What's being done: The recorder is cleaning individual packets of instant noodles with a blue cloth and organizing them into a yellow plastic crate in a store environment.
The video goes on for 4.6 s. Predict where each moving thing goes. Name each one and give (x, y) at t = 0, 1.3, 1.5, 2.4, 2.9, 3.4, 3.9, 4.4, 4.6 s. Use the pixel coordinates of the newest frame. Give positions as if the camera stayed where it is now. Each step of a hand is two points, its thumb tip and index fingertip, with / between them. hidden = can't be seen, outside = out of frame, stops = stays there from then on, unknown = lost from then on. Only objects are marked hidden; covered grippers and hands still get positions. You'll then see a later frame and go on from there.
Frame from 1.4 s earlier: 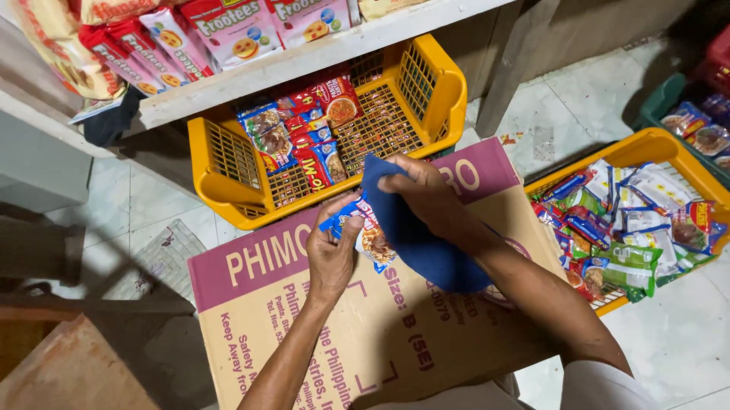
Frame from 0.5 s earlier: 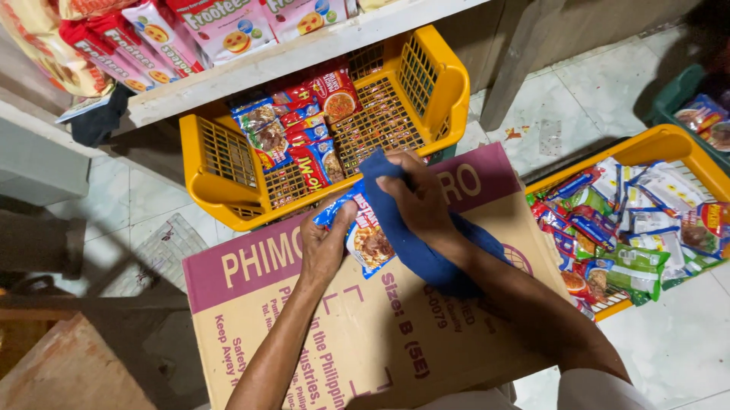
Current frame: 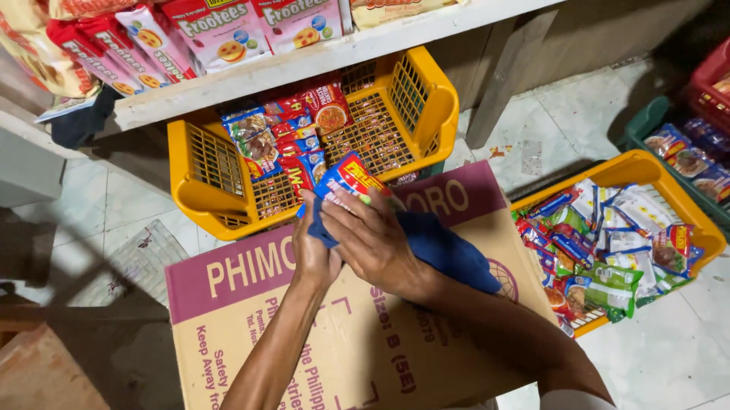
blue cloth: (433, 243) (416, 246) (413, 243) (405, 238) (413, 246) (413, 246) (416, 256) (429, 241) (422, 249)
blue instant mami noodle packet: (348, 194) (332, 183) (329, 178) (299, 157) (299, 159) (344, 169) (347, 175) (354, 180) (368, 204)
left hand: (307, 204)/(331, 207) (269, 172)/(311, 157) (281, 173)/(311, 161) (289, 172)/(306, 161) (284, 178)/(303, 166) (338, 187)/(334, 174) (318, 197)/(332, 179) (317, 198)/(343, 185) (364, 212)/(367, 185)
right hand: (340, 233)/(320, 214) (359, 184)/(358, 149) (368, 170)/(375, 168) (378, 172)/(358, 164) (362, 214)/(345, 200) (388, 157)/(383, 136) (345, 212)/(327, 185) (343, 220)/(319, 194) (380, 175)/(375, 138)

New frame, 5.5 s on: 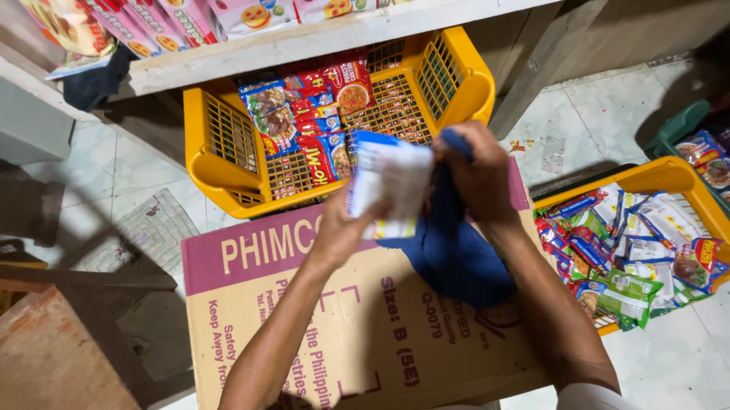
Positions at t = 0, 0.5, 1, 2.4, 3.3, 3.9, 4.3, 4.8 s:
blue cloth: (454, 248) (442, 250) (446, 264) (442, 253) (436, 245) (443, 255) (397, 229) (397, 229)
blue instant mami noodle packet: (388, 184) (333, 162) (336, 158) (357, 147) (359, 145) (342, 144) (331, 142) (358, 139)
left hand: (386, 203)/(380, 183) (316, 169)/(328, 169) (323, 175)/(333, 163) (359, 175)/(335, 152) (362, 172)/(343, 157) (340, 171)/(327, 153) (337, 171)/(323, 160) (323, 150)/(278, 113)
right hand: (433, 144)/(440, 137) (401, 172)/(408, 152) (376, 214)/(366, 222) (392, 182)/(396, 153) (392, 207)/(372, 195) (390, 221)/(372, 201) (386, 188)/(377, 169) (381, 159)/(391, 154)

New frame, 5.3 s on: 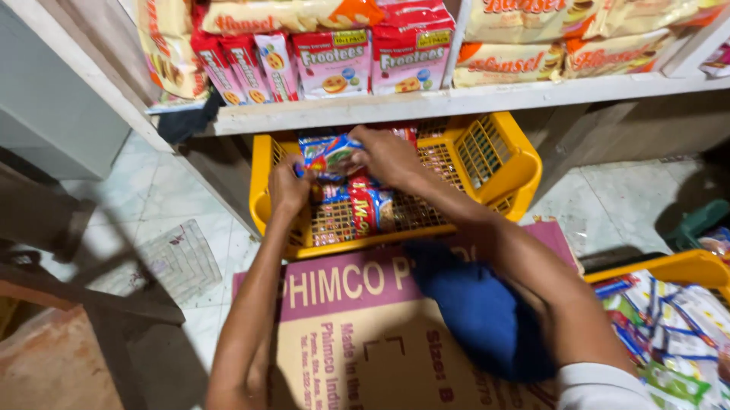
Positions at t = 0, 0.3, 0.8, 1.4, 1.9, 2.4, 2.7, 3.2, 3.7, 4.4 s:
blue instant mami noodle packet: (333, 157) (321, 165) (330, 171) (328, 180) (327, 185) (323, 185) (320, 181) stops
left hand: (315, 176)/(308, 164) (308, 179)/(303, 170) (325, 186)/(315, 176) (303, 166)/(306, 159) (310, 166)/(308, 161) (305, 165)/(309, 164) (299, 155)/(298, 153) (332, 210)/(330, 210) (331, 206)/(328, 206) (335, 205)/(332, 204)
right hand: (355, 161)/(354, 145) (324, 161)/(317, 146) (333, 170)/(326, 160) (333, 169)/(325, 156) (326, 174)/(324, 163) (326, 177)/(321, 168) (327, 171)/(323, 163) (323, 175)/(322, 158) (319, 178)/(310, 157) (328, 158)/(331, 157)

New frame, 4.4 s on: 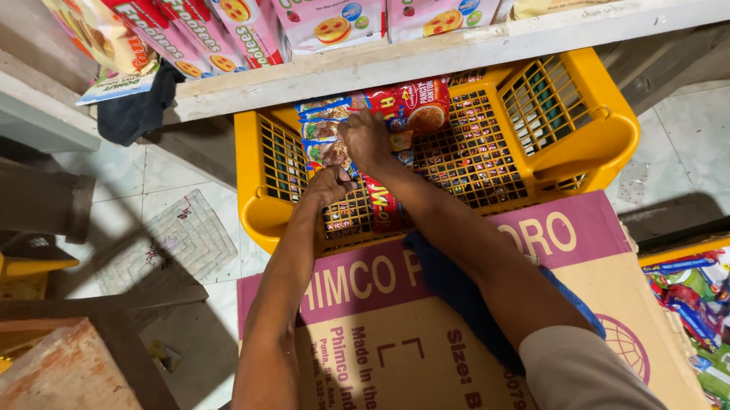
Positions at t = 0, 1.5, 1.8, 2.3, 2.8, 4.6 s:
right hand: (338, 134)/(342, 133) (334, 139)/(332, 132) (334, 136)/(337, 130) (335, 139)/(337, 136) (333, 126)/(333, 124) outside

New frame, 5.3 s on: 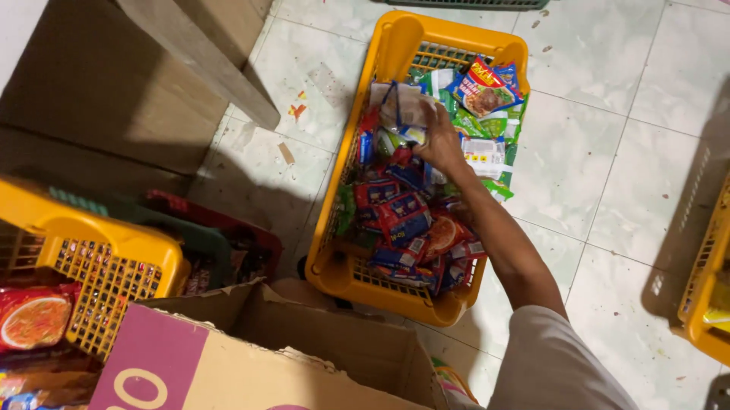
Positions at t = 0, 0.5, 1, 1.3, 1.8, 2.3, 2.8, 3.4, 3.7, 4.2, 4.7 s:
blue cloth: outside outside outside outside outside (251, 383) (222, 403) (258, 397) (237, 409) outside outside
blue instant mami noodle packet: (405, 108) (418, 119) (437, 117) (395, 115) outside outside outside outside outside outside outside
right hand: (415, 144)/(423, 100) (433, 137)/(437, 111) (475, 129)/(472, 114) (441, 127)/(421, 97) outside outside outside outside outside outside outside

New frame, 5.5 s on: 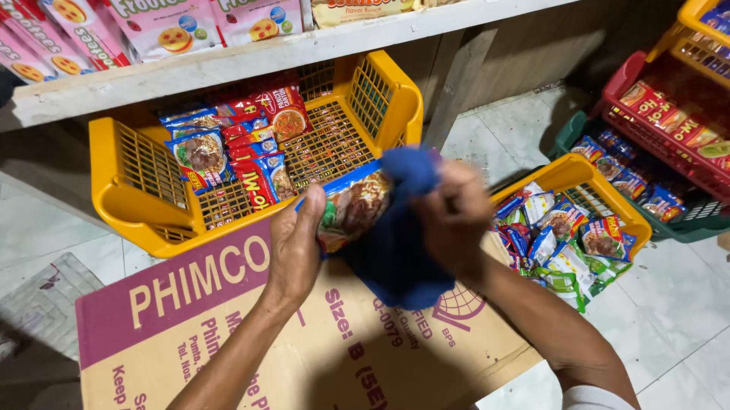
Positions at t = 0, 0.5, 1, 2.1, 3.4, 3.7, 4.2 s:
blue cloth: (399, 239) (378, 241) (384, 239) (383, 249) (385, 238) (381, 247) (384, 244)
blue instant mami noodle packet: (351, 207) (323, 211) (334, 210) (305, 178) (290, 172) (281, 171) (286, 173)
left hand: (317, 184)/(350, 209) (283, 168)/(348, 174) (286, 186)/(345, 188) (336, 204)/(358, 234) (309, 184)/(301, 174) (303, 185)/(297, 174) (299, 189)/(298, 178)
right hand: (413, 181)/(431, 167) (335, 201)/(331, 150) (360, 181)/(350, 109) (347, 199)/(347, 171) (374, 172)/(368, 174) (350, 197)/(343, 181) (363, 194)/(354, 188)

